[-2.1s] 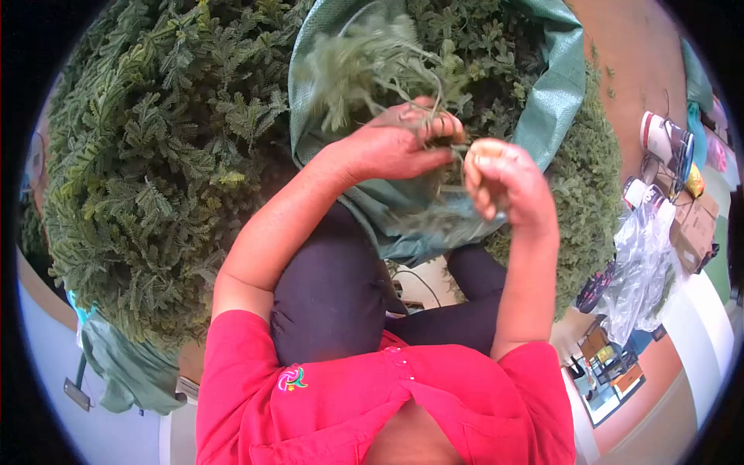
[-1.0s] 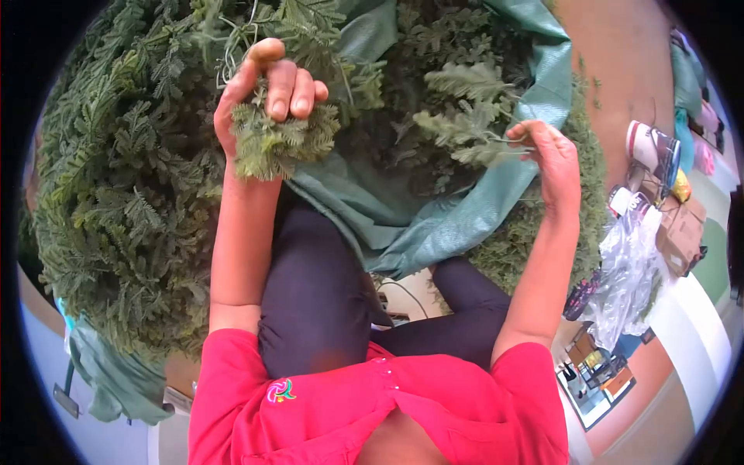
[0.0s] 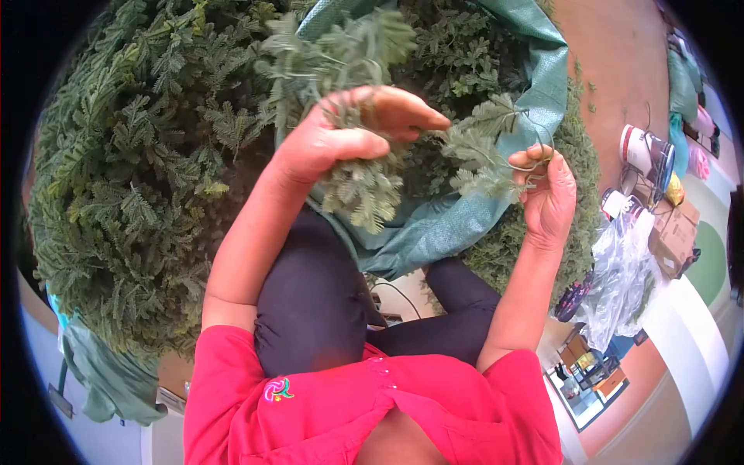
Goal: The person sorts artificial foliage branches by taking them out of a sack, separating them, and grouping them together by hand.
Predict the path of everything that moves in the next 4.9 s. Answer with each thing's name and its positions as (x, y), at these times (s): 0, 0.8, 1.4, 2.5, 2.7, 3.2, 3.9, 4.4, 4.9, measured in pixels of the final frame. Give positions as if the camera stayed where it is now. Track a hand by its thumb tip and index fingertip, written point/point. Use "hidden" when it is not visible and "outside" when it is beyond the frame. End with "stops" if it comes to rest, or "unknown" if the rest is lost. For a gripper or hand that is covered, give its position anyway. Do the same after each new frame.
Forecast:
bunch of artificial fir sprigs: (346, 122) (368, 118) (384, 133) (392, 152) (429, 231) (528, 385) (559, 383) (537, 423) (530, 447)
artificial fir sprig: (491, 149) (460, 131) (460, 148) hidden hidden hidden hidden hidden hidden
left hand: (382, 147)/(428, 110) (402, 133)/(413, 129) (427, 175)/(446, 159) (421, 195)/(427, 197) (425, 290)/(422, 278) (481, 415)/(485, 409) (581, 392)/(611, 357) (536, 415)/(548, 400) outside/(611, 445)
right hand: (562, 157)/(533, 149) (519, 146)/(504, 137) (497, 145)/(490, 136) (482, 193)/(522, 129) (456, 268)/(447, 221) (543, 386)/(538, 384) (586, 377)/(578, 375) (570, 434)/(569, 429) (604, 445)/(597, 446)

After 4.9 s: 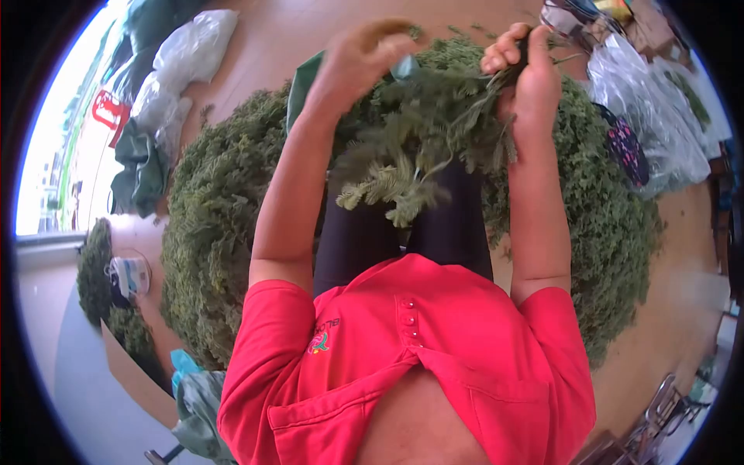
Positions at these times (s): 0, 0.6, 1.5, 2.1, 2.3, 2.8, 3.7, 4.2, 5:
bunch of artificial fir sprigs: (442, 122) (421, 80) (448, 90) (432, 102) (450, 109) (400, 121) (329, 73) (141, 225) hidden
small artificial fir sprig: hidden (381, 151) (248, 104) hidden hidden hidden hidden hidden hidden
left hand: (409, 43)/(403, 22) (375, 88)/(382, 89) (215, 74)/(229, 77) (429, 114)/(437, 33) (462, 124)/(464, 74) (400, 93)/(397, 92) (322, 58)/(321, 46) (125, 217)/(122, 222) (207, 214)/(189, 208)
right hand: (542, 29)/(513, 35) (499, 5)/(467, 12) (465, 41)/(462, 42) (461, 17)/(437, 27) (472, 28)/(442, 40) (348, 104)/(381, 103) (420, 417)/(429, 418) (552, 187)/(553, 179) (394, 140)/(394, 141)

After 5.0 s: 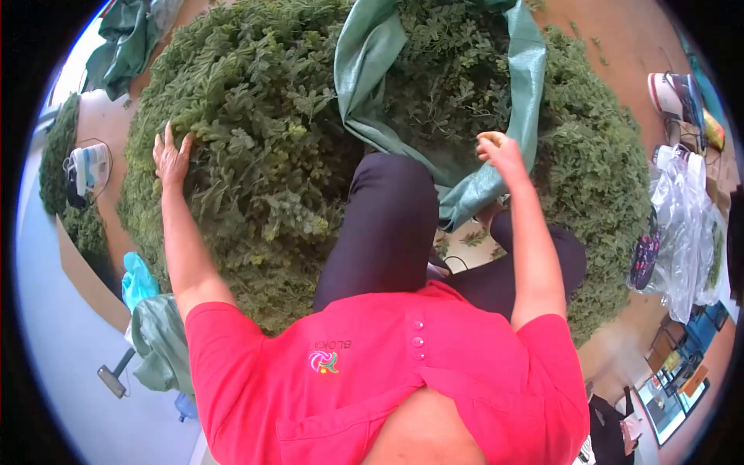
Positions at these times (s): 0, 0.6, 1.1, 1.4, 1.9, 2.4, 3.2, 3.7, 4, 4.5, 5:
bunch of artificial fir sprigs: hidden (433, 93) (464, 44) (473, 42) (463, 73) (463, 54) (455, 78) (445, 84) (439, 80) (413, 76) (372, 61)
left hand: (188, 136)/(164, 123) (343, 71)/(348, 55) (377, 67)/(381, 55) (394, 60)/(398, 49) (452, 57)/(456, 52) (442, 88)/(445, 71) (401, 46)/(409, 32) (430, 103)/(430, 98) (427, 94)/(419, 90) (418, 93)/(428, 91) (362, 54)/(374, 58)
right hand: (480, 140)/(477, 138) (440, 104)/(438, 102) (499, 44)/(482, 47) (522, 43)/(504, 44) (496, 45)/(498, 64) (493, 48)/(488, 58) (475, 68)/(472, 85) (454, 97)/(462, 98) (452, 86)/(460, 85) (441, 57)/(427, 56) (448, 48)/(452, 41)

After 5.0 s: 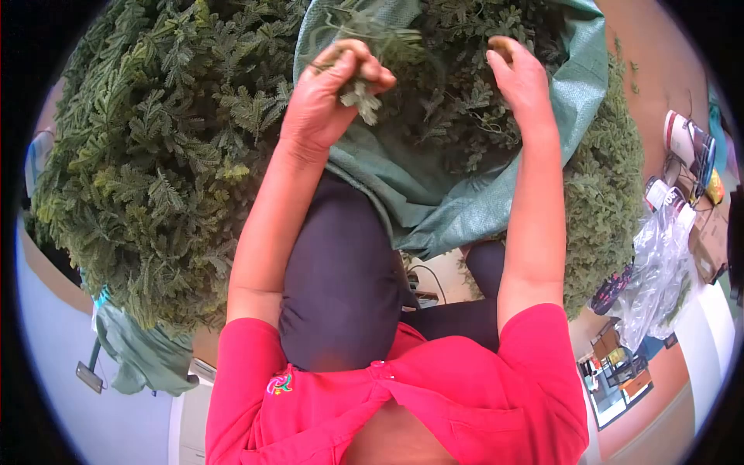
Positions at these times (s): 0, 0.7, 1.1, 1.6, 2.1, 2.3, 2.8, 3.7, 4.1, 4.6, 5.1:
bunch of artificial fir sprigs: (363, 64) (347, 54) (338, 62) (372, 72) (411, 104) (405, 122) (345, 62) (328, 66) (387, 104) (401, 136) (419, 130)
artificial fir sprig: hidden (478, 110) (536, 117) (507, 113) (487, 91) (483, 80) hidden hidden hidden hidden hidden
artificial fir sprig: hidden hidden hidden hidden hidden hidden (468, 130) (506, 108) (451, 186) (458, 162) hidden
left hand: (347, 51)/(367, 57) (325, 49)/(334, 37) (314, 49)/(330, 31) (397, 67)/(413, 37) (465, 127)/(471, 105) (460, 141)/(456, 136) (321, 47)/(341, 31) (328, 61)/(324, 3) (404, 178)/(487, 90) (403, 179)/(472, 121) (448, 146)/(451, 148)
right hand: (486, 51)/(493, 39) (529, 123)/(511, 125) (611, 134)/(592, 137) (599, 125)/(583, 127) (554, 100)/(531, 88) (509, 80)/(484, 73) (489, 103)/(488, 101) (574, 134)/(559, 153) (504, 190)/(511, 205) (517, 123)/(519, 136) (454, 57)/(462, 69)

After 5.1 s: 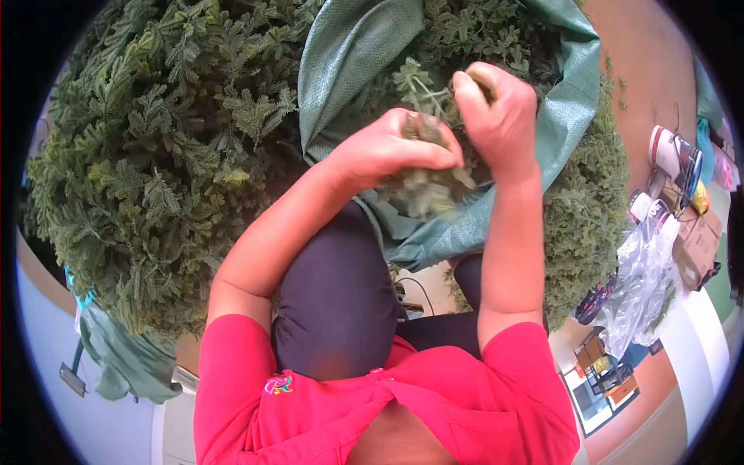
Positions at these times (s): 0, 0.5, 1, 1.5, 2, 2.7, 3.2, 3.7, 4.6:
bunch of artificial fir sprigs: (424, 145) (379, 113) (375, 119) (365, 116) (366, 111) (343, 133) (331, 134) (352, 131) (353, 130)
artificial fir sprig: hidden hidden hidden hidden hidden hidden (457, 128) (541, 138) (507, 126)
left hand: (452, 162)/(453, 164) (361, 145)/(361, 147) (369, 154)/(395, 121) (353, 133)/(378, 90) (356, 128)/(369, 89) (330, 124)/(351, 125) (292, 128)/(320, 122) (318, 125)/(322, 130) (347, 130)/(333, 140)
right hand: (462, 77)/(468, 89) (492, 91)/(466, 82) (505, 147)/(496, 105) (466, 142)/(441, 110) (476, 137)/(496, 86) (512, 100)/(509, 90) (466, 132)/(481, 109) (548, 149)/(537, 136) (576, 141)/(545, 110)

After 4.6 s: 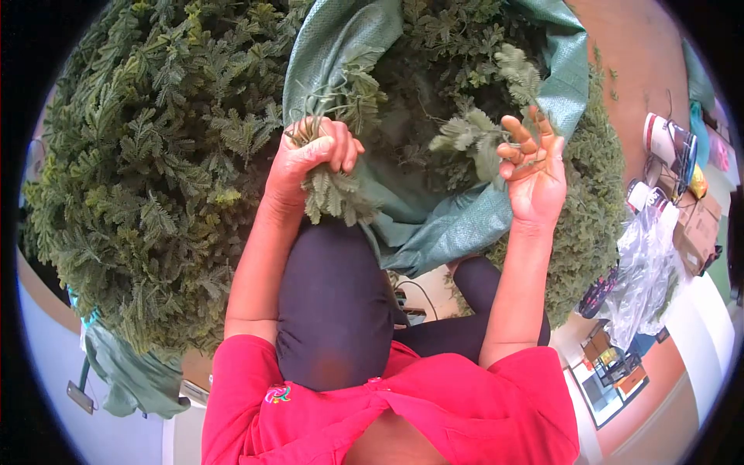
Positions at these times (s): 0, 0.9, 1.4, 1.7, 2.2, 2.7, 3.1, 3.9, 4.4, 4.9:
bunch of artificial fir sprigs: (337, 145) (376, 156) (340, 150) (313, 138) (318, 131) (318, 143) (317, 138) (336, 151) (380, 95) (315, 131)
artificial fir sprig: (494, 128) (458, 147) hidden hidden hidden hidden hidden hidden hidden hidden
artificial fir sprig: hidden hidden hidden hidden (442, 132) (533, 122) (593, 102) (554, 120) (480, 119) (412, 131)
left hand: (331, 146)/(319, 156) (400, 190)/(428, 125) (327, 138)/(339, 140) (279, 125)/(300, 119) (295, 122)/(306, 123) (307, 129)/(336, 97) (310, 137)/(335, 95) (359, 168)/(389, 83) (403, 133)/(417, 111) (323, 115)/(334, 132)
right hand: (566, 139)/(532, 109) (488, 141)/(453, 154) (495, 55)/(485, 50) (444, 150)/(443, 145) (460, 139)/(455, 134) (579, 136)/(566, 120) (649, 131)/(633, 114) (620, 154)/(603, 160) (561, 144)/(547, 164) (467, 161)/(429, 124)

